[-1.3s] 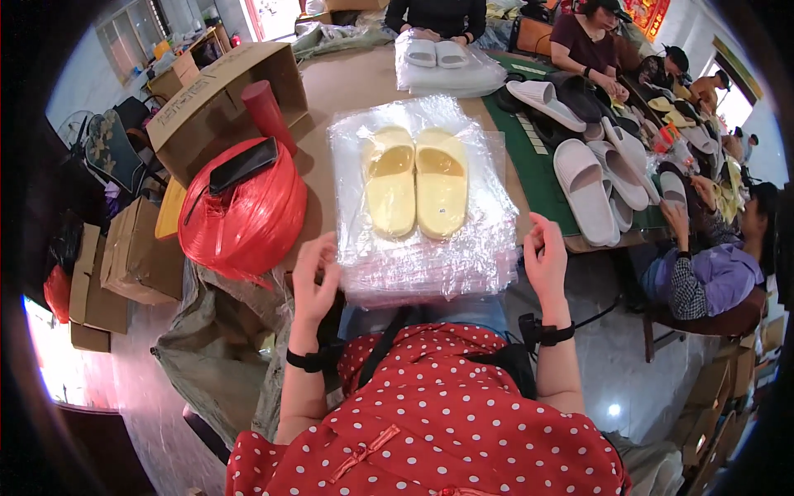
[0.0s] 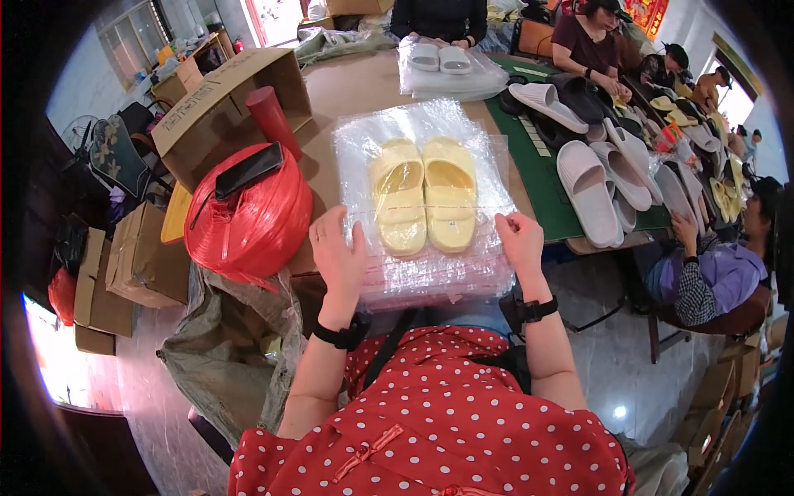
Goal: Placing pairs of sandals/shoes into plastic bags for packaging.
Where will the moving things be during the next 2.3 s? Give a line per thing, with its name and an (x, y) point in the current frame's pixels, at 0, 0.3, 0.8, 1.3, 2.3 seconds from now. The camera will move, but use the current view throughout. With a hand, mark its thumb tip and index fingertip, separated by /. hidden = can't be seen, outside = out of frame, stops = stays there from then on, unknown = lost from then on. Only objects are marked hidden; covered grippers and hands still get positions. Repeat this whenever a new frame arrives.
left hand: (352, 222)/(344, 209) (411, 243)/(412, 215) (411, 243)/(409, 215) (411, 243)/(402, 213) (411, 227)/(397, 207)
right hand: (499, 216)/(505, 227) (497, 220)/(505, 223) (414, 260)/(414, 223) (455, 233)/(479, 204) (463, 235)/(478, 206)

